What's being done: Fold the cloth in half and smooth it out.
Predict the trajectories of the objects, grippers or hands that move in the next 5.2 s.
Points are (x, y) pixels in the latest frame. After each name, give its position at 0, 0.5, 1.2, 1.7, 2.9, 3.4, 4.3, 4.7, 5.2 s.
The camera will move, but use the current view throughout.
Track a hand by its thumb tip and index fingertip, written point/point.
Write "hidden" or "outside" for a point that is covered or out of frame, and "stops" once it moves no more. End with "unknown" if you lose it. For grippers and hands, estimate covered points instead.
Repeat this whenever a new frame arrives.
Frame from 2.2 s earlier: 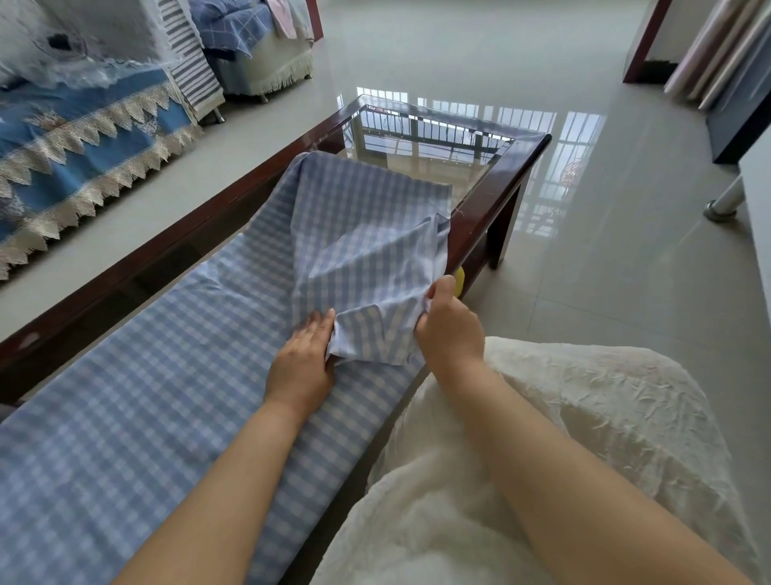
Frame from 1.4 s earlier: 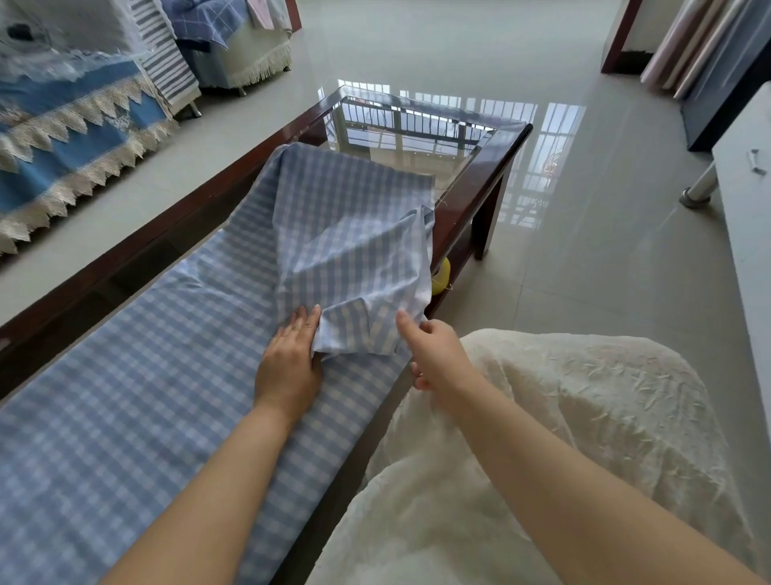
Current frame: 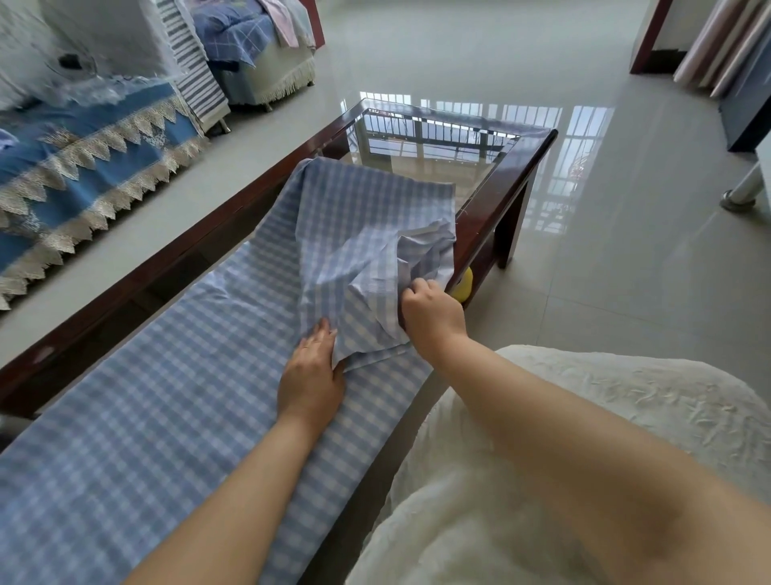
blue and white checkered cloth: (241, 356) (241, 356) (246, 357) (247, 359) (234, 373) (238, 376) (319, 261) (342, 247) (347, 245)
left hand: (342, 354)/(329, 319) (335, 359)/(332, 321) (337, 360)/(339, 324) (337, 361)/(338, 325) (330, 360)/(334, 322) (337, 370)/(350, 340) (508, 196)/(504, 215) (450, 213)/(434, 184) (445, 217)/(449, 194)
right hand: (416, 307)/(409, 296) (419, 301)/(418, 302) (432, 325)/(444, 323) (438, 334)/(443, 336) (413, 315)/(416, 332) (441, 281)/(446, 294) (483, 201)/(487, 214) (536, 74)/(567, 74) (490, 183)/(538, 180)

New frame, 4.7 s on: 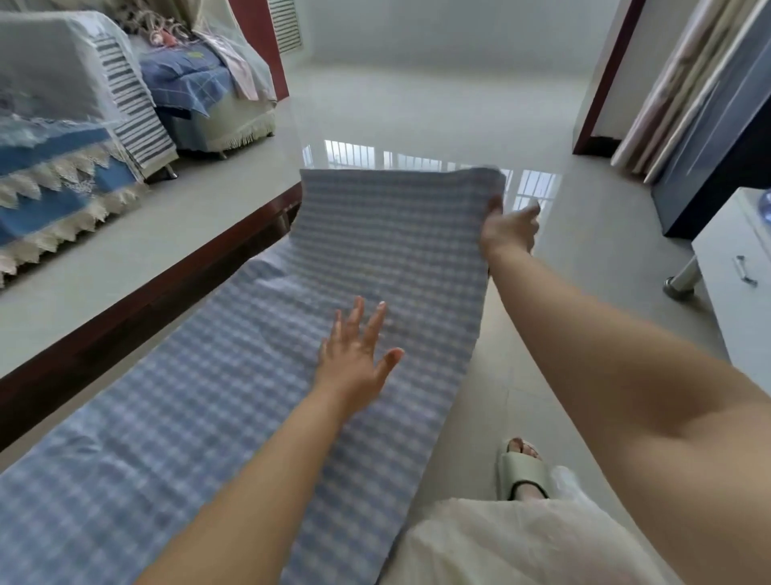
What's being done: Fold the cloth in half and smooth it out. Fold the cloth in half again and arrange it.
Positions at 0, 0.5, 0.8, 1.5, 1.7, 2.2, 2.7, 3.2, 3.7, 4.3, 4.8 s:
blue and white checkered cloth: (265, 374) (274, 367) (285, 356) (240, 393) (143, 501) outside outside outside outside outside (187, 550)
left hand: (398, 346)/(380, 304) (393, 339)/(399, 308) (408, 328)/(400, 300) (369, 322)/(376, 319) (162, 358)/(234, 348) (97, 539)/(112, 561) outside outside outside (122, 451)/(89, 438) (111, 415)/(72, 421)
right hand: (493, 194)/(526, 193) (446, 295)/(497, 290) (459, 288)/(470, 296) (417, 293)/(416, 299) (336, 420)/(319, 430) (299, 550)/(296, 530) (408, 473)/(413, 410) (443, 421)/(437, 422) (441, 430)/(414, 425) (354, 460)/(374, 440) (371, 433)/(380, 415)

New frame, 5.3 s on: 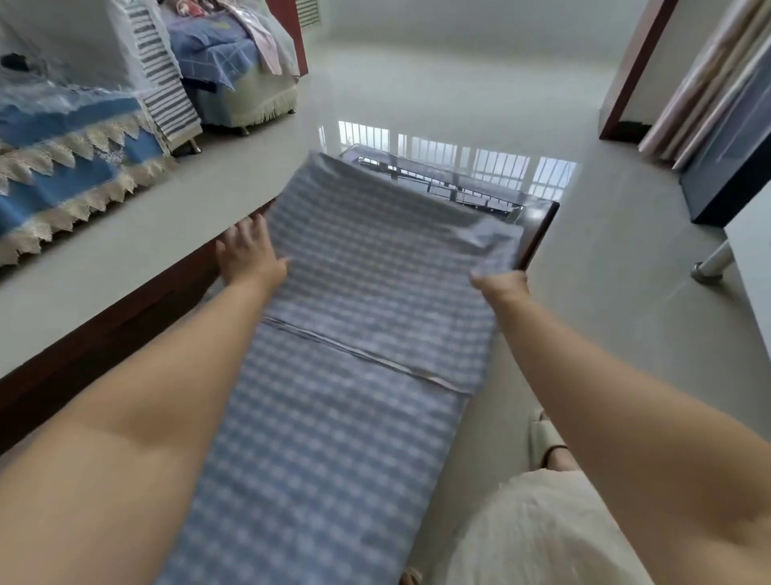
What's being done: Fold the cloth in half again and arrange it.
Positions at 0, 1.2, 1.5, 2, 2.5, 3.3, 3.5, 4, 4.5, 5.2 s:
blue and white checkered cloth: (349, 362) (238, 491) outside outside outside outside outside (261, 544) (314, 425) (336, 396)
left hand: (291, 255)/(257, 220) (189, 510)/(171, 495) outside outside outside outside outside outside (210, 286)/(165, 255) (334, 369)/(315, 339)
right hand: (468, 271)/(503, 279) (363, 566)/(356, 502) outside outside outside outside outside outside (456, 387)/(442, 411) (424, 343)/(434, 349)

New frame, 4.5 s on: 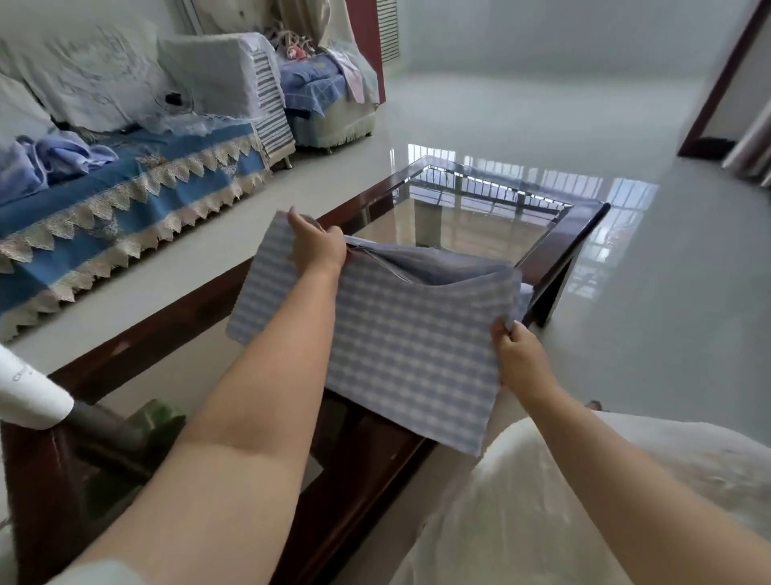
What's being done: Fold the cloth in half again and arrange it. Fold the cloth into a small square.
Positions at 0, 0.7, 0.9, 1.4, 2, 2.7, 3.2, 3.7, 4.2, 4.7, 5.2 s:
blue and white checkered cloth: (385, 332) (399, 330) (393, 325) (347, 350) (337, 355) (355, 348) (356, 346) (356, 342) (357, 348) (347, 356) (349, 371)
left hand: (327, 230)/(300, 210) (400, 310)/(386, 289) (354, 350)/(307, 334) (269, 356)/(243, 331) (299, 350)/(267, 330) (333, 352)/(308, 331) (341, 354)/(323, 335) (416, 392)/(403, 362) (434, 422)/(422, 375) (368, 439)/(392, 406) (297, 436)/(304, 412)
right hand: (492, 312)/(480, 334) (471, 295)/(479, 303) (467, 317)/(493, 312) (416, 381)/(437, 376) (384, 304)/(399, 314) (411, 296)/(424, 305) (450, 362)/(460, 320) (461, 350)/(485, 340) (473, 353)/(472, 326) (462, 386)/(418, 340) (446, 410)/(411, 388)

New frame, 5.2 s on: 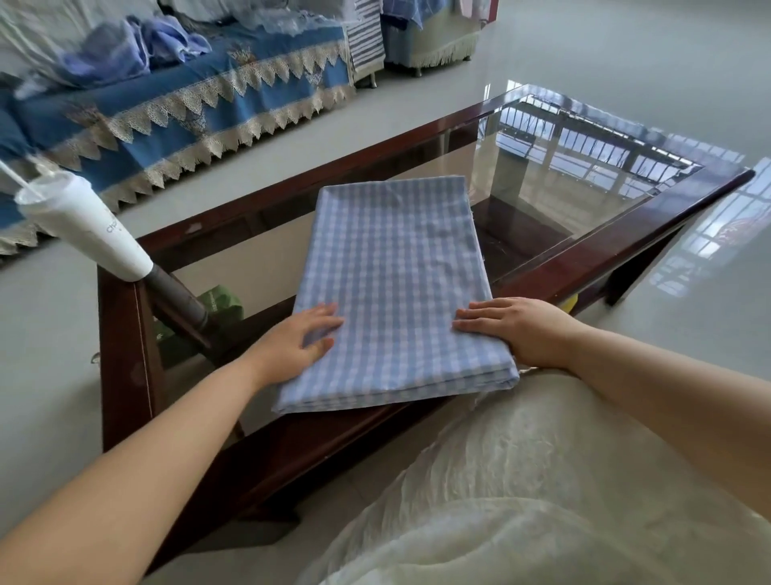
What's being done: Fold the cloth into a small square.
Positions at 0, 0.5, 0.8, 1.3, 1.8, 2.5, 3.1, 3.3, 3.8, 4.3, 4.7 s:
blue and white checkered cloth: (395, 292) (386, 256) (393, 264) (400, 263) (400, 262) (399, 263) (406, 261) (406, 259) (406, 258) (406, 259) (402, 248)
left hand: (334, 339)/(345, 321) (304, 317)/(295, 319) (309, 288)/(308, 303) (308, 284)/(302, 319) (373, 294)/(375, 264) (361, 284)/(359, 260) (355, 281)/(359, 261) (356, 280)/(360, 261) (357, 280)/(360, 261) (320, 291)/(336, 270) (330, 285)/(333, 271)
right hand: (485, 353)/(454, 323) (465, 276)/(472, 302) (478, 268)/(480, 291) (482, 269)/(497, 302) (487, 270)/(507, 284) (438, 290)/(446, 258) (484, 325)/(481, 261) (487, 317)/(478, 272) (486, 313)/(474, 256) (490, 296)/(465, 264) (485, 264)/(475, 263)

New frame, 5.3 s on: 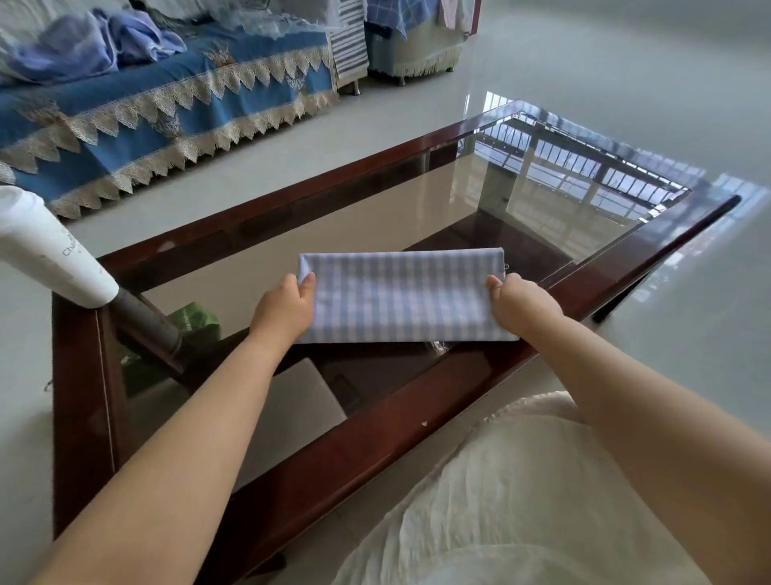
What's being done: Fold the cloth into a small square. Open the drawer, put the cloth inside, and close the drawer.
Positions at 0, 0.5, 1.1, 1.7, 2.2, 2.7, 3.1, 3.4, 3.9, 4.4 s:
blue and white checkered cloth: (404, 297) (413, 300) (409, 309) (457, 344) outside outside outside outside (770, 363) outside
left hand: (309, 273)/(299, 293) (375, 280)/(361, 247) (391, 270)/(364, 264) (458, 310)/(434, 284) outside outside outside outside outside/(769, 337) outside
right hand: (496, 275)/(508, 292) (497, 280)/(518, 291) (398, 282)/(438, 263) (465, 318)/(505, 296) outside outside outside outside outside outside

